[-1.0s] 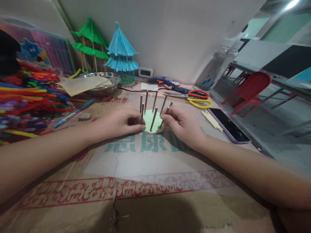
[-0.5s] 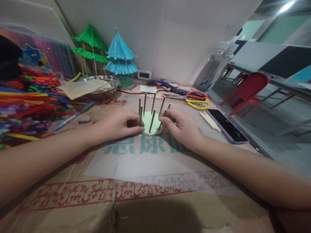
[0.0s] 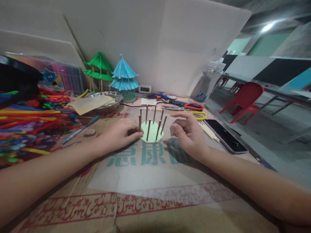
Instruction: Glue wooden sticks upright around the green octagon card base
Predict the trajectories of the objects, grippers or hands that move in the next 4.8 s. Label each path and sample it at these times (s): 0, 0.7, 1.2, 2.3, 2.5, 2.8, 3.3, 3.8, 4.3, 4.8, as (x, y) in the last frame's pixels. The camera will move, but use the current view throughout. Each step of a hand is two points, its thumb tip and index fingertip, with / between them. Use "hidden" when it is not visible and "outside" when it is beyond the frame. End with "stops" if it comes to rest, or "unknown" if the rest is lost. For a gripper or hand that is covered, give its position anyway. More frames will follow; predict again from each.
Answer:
blue hot glue gun: (159, 96) (159, 96) hidden (155, 91) (157, 94) stops
left hand: (143, 133)/(140, 136) (138, 128)/(135, 130) (138, 128)/(139, 129) (138, 129)/(140, 129) (138, 129)/(140, 129) (138, 128)/(140, 129) (138, 128)/(138, 129) (137, 126)/(138, 126) (137, 127)/(139, 126) (139, 128)/(138, 128)
right hand: (172, 125)/(172, 117) (173, 101)/(173, 103) unknown

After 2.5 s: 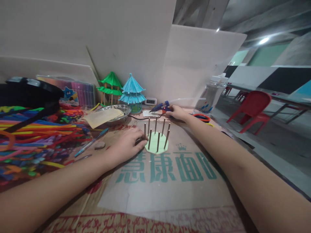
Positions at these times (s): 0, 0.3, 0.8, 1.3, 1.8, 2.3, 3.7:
left hand: (146, 141)/(147, 141) (146, 141)/(147, 141) (146, 141)/(146, 142) (145, 138)/(145, 139) (145, 139)/(146, 139) (146, 141)/(145, 141) (152, 147)/(146, 150)
right hand: (166, 112)/(167, 110) (167, 113)/(168, 109) (181, 113)/(179, 112) (175, 135)/(168, 127) (168, 139)/(160, 131) (169, 142)/(160, 130) (172, 150)/(165, 140)

